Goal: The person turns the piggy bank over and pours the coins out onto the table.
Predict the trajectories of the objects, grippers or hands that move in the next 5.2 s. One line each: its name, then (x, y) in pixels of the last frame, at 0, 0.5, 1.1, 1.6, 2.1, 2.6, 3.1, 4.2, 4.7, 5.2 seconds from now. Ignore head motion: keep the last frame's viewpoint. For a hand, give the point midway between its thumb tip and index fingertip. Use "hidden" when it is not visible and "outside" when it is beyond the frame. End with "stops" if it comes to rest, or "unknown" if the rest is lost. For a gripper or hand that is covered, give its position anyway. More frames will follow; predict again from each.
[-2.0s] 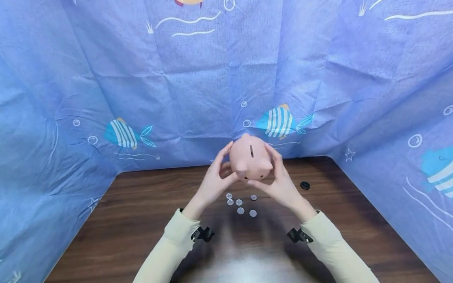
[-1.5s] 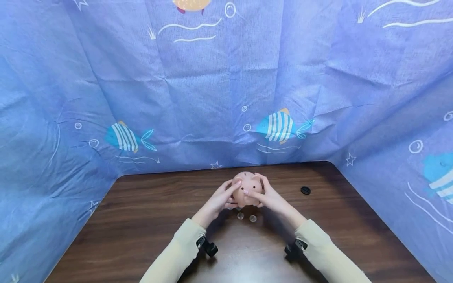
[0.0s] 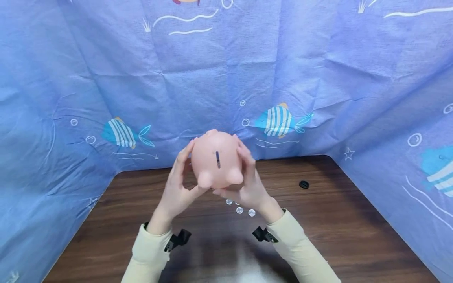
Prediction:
pink piggy bank: (216, 160) (209, 185) (210, 176) (206, 168) (209, 180) (207, 164) (208, 189) (207, 188) (201, 185) (207, 189)
left hand: (201, 162) (197, 179) (198, 169) (191, 165) (197, 172) (192, 166) (196, 183) (194, 183) (180, 188) (194, 185)
right hand: (223, 169) (212, 179) (215, 173) (210, 169) (213, 174) (211, 172) (210, 182) (209, 183) (211, 190) (211, 181)

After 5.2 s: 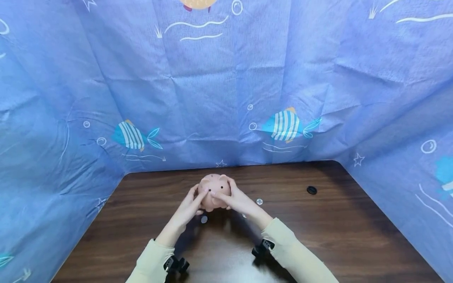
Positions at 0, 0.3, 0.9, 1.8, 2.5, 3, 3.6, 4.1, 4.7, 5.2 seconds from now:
pink piggy bank: (214, 192) (210, 173) (215, 194) (213, 196) (208, 176) (212, 189) (214, 193) (230, 185) (268, 186) (282, 181)
left hand: (201, 187) (195, 179) (204, 191) (202, 191) (192, 183) (201, 186) (202, 189) (219, 182) (260, 181) (274, 175)
right hand: (218, 184) (219, 181) (218, 188) (215, 191) (216, 185) (216, 184) (218, 187) (235, 180) (276, 182) (289, 177)

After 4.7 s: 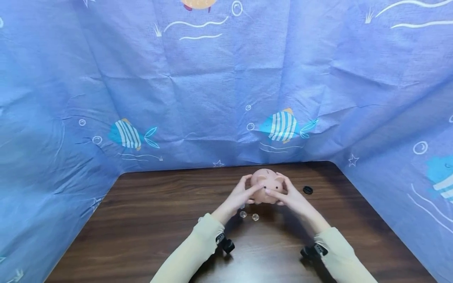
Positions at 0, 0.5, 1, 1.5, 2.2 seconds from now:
pink piggy bank: (266, 186) (279, 181) (283, 169) (286, 171) (285, 173)
left hand: (258, 180) (272, 175) (275, 163) (277, 165) (276, 169)
right hand: (273, 182) (287, 177) (290, 165) (292, 167) (290, 170)

